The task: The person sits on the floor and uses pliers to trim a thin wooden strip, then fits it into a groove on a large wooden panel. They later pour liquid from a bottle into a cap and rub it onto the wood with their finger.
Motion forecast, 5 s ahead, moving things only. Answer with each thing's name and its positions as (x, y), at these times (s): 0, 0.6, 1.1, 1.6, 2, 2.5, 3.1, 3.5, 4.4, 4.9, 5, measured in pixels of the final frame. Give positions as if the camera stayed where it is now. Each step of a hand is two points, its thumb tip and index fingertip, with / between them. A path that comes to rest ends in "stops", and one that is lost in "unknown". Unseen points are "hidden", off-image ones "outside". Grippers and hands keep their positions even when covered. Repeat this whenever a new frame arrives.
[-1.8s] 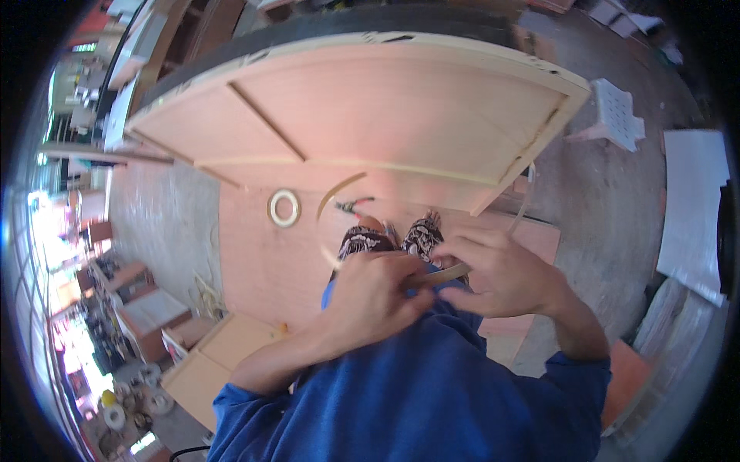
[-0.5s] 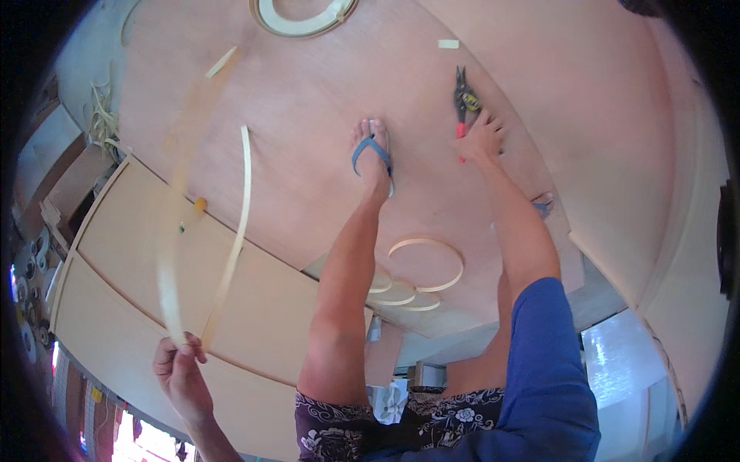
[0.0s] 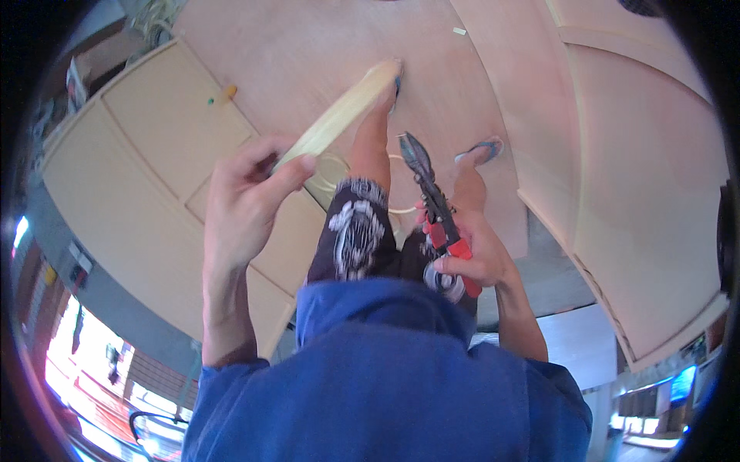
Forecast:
thin wood veneer edging strip: (324, 129) (301, 419) (320, 443) (307, 428) (306, 432) (314, 429) (321, 429) (324, 429) (319, 438) (323, 427) (313, 406)
red-handled tin snips: (439, 214) (412, 409) (404, 433) (385, 432) (385, 427) (397, 420) (404, 417) (407, 417) (413, 410) (430, 418) (462, 411)
left hand: (304, 162)/(310, 158) (308, 431)/(309, 411) (326, 448)/(325, 438) (317, 437)/(316, 423) (319, 442)/(315, 427) (326, 439)/(323, 423) (335, 439)/(332, 422) (340, 439)/(335, 424) (343, 449)/(345, 435) (344, 436)/(342, 420) (327, 418)/(320, 397)
right hand: (441, 260)/(426, 210) (438, 431)/(421, 386) (425, 440)/(413, 414) (413, 441)/(398, 413) (411, 435)/(399, 410) (420, 425)/(414, 409) (427, 422)/(423, 408) (428, 424)/(427, 407) (440, 413)/(431, 393) (444, 418)/(443, 400) (454, 419)/(462, 390)

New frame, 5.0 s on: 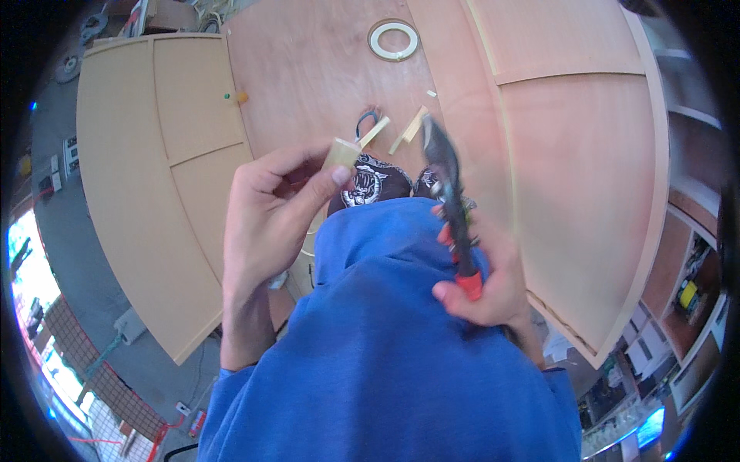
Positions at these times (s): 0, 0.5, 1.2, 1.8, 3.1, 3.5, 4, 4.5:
thin wood veneer edging strip: (340, 156) (343, 123) (531, 158) (560, 174) (532, 192) (539, 196) (546, 192) (547, 190)
red-handled tin snips: (454, 214) (526, 220) (527, 262) (520, 265) (504, 257) (509, 263) (512, 257) (518, 260)
left hand: (345, 173)/(347, 153) (348, 132)/(327, 84) (538, 169)/(541, 143) (584, 195)/(593, 168) (562, 209)/(569, 188) (567, 212)/(572, 191) (571, 209)/(578, 190) (568, 214)/(580, 184)
right hand: (442, 283)/(447, 221) (501, 245)/(509, 217) (485, 341)/(503, 256) (461, 344)/(492, 269) (447, 326)/(486, 270) (453, 326)/(505, 260) (452, 315)/(514, 250) (452, 315)/(515, 253)

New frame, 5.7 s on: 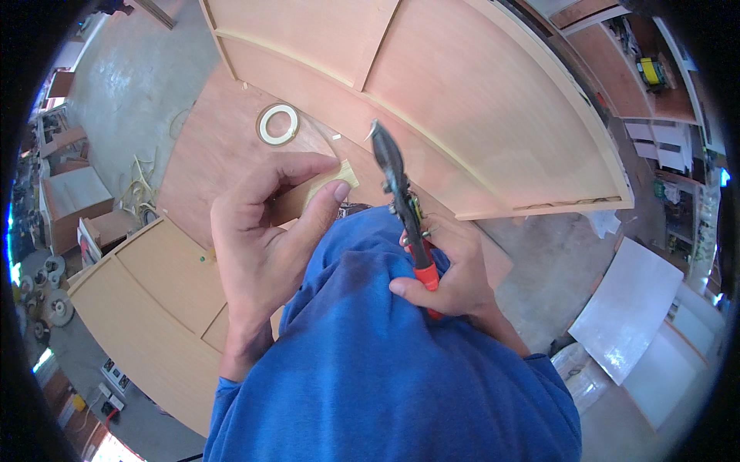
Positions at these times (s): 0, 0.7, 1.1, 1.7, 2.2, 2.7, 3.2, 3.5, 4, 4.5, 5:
thin wood veneer edging strip: (314, 188) (311, 202) (312, 202) (305, 178) (302, 199) (265, 167) (274, 138) (325, 151) (309, 158) (309, 144) (309, 144)
red-handled tin snips: (409, 219) (391, 241) (390, 236) (468, 188) (467, 246) (444, 308) (450, 263) (442, 243) (433, 238) (438, 234) (438, 234)
left hand: (336, 184)/(326, 163) (341, 195)/(337, 181) (340, 191)/(338, 179) (307, 180)/(304, 155) (297, 163)/(293, 140) (254, 146)/(251, 148) (290, 156)/(291, 155) (345, 187)/(344, 182) (335, 205)/(333, 203) (252, 251)/(256, 261) (212, 256)/(211, 264)
right hand: (392, 286)/(400, 219) (390, 303)/(390, 225) (389, 296)/(390, 223) (446, 233)/(463, 184) (451, 254)/(469, 253) (427, 315)/(437, 327) (438, 275)/(454, 284) (435, 253)/(457, 262) (425, 252)/(446, 257) (469, 260)/(478, 264) (398, 237)/(407, 237)

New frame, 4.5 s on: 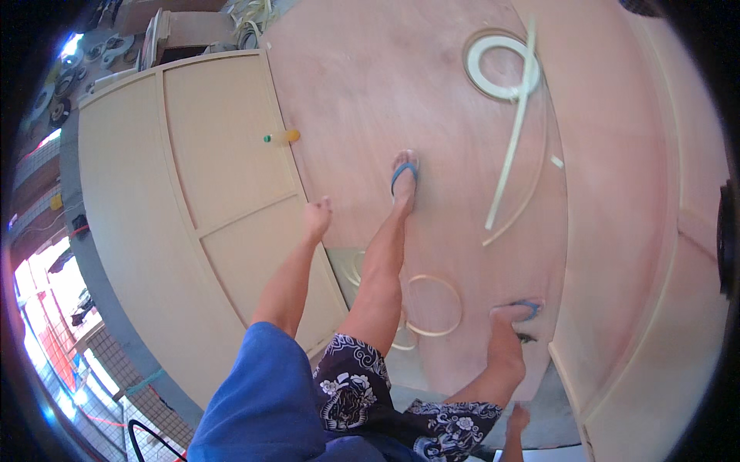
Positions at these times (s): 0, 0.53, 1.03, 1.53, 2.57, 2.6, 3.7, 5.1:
plastic bottle of amber glue: (284, 137) (286, 137) (301, 179) hidden hidden hidden hidden hidden
green bottle cap: (267, 139) (271, 143) (236, 182) hidden hidden hidden hidden hidden
left hand: (331, 196)/(328, 210) (285, 140)/(279, 146) (293, 215)/(296, 181) unknown
right hand: (514, 406)/(514, 413) (499, 371)/(505, 374) (344, 321)/(381, 247) outside unknown

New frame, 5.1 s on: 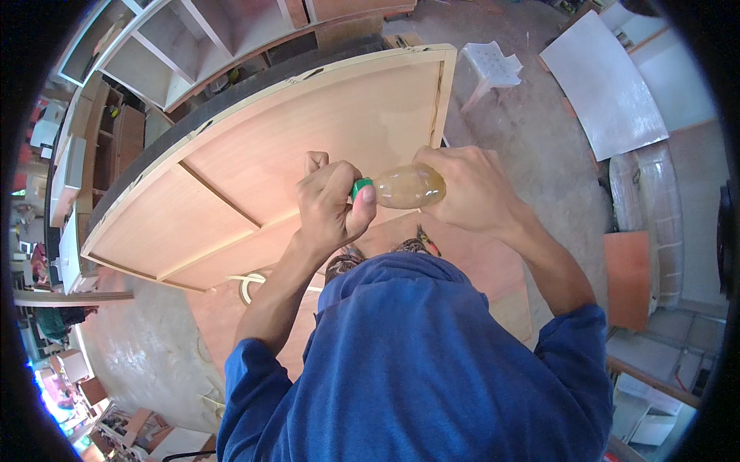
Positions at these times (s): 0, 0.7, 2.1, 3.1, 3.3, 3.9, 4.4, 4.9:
plastic bottle of amber glue: (407, 187) (427, 215) (448, 210) (450, 189) (423, 175) (314, 140) (269, 144) (276, 127)
green bottle cap: (362, 188) (395, 200) (412, 200) (368, 186) (346, 184) (288, 176) (249, 179) (246, 167)
left hand: (372, 182)/(352, 192) (408, 208)/(409, 169) (432, 216)/(431, 181) (368, 199)/(361, 171) (348, 201)/(338, 172) (291, 195)/(284, 167) (254, 198)/(243, 170) (252, 187)/(240, 159)
right hand: (420, 191)/(424, 170) (421, 243)/(412, 208) (451, 225)/(457, 193) (463, 207)/(456, 165) (446, 186)/(422, 145) (355, 126)/(288, 110) (311, 131)/(239, 115) (316, 115)/(246, 99)

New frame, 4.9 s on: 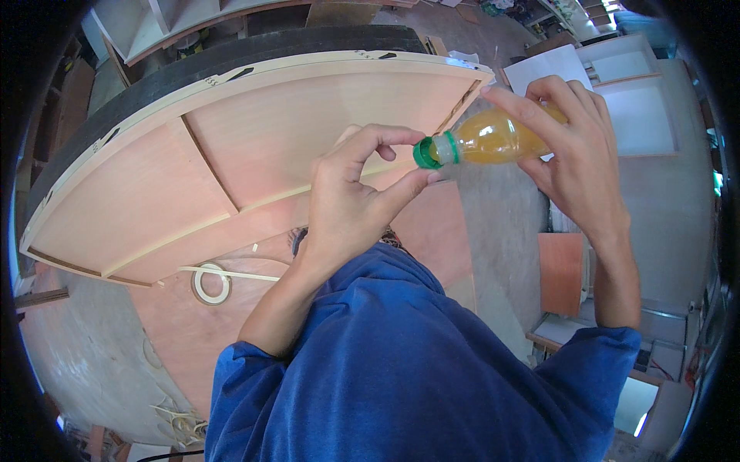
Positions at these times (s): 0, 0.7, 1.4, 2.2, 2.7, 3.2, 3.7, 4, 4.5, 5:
plastic bottle of amber glue: (497, 135) (532, 142) (555, 122) (487, 10) (367, 33) stops
green bottle cap: (427, 154) (445, 135) (469, 120) (460, 112) (406, 142) (407, 59) (458, 8) (441, 80) (409, 97) (436, 127)
left hand: (429, 179)/(416, 141) (445, 160)/(435, 122) (468, 139)/(460, 109) (467, 132)/(450, 97) (426, 160)/(387, 135) (467, 92)/(359, 41) (557, 85)/outside (528, 134)/(360, 29) (421, 124)/(394, 83) (436, 143)/(432, 115)
right hand: (533, 146)/(496, 96) (489, 170)/(485, 117) (506, 147)/(504, 102) (426, 27)/(422, 5) (348, 53)/(337, 37) (344, 60)/(330, 42) (351, 59)/(328, 43) (361, 55)/(339, 27) (459, 29)/(453, 17) (448, 170)/(459, 121)

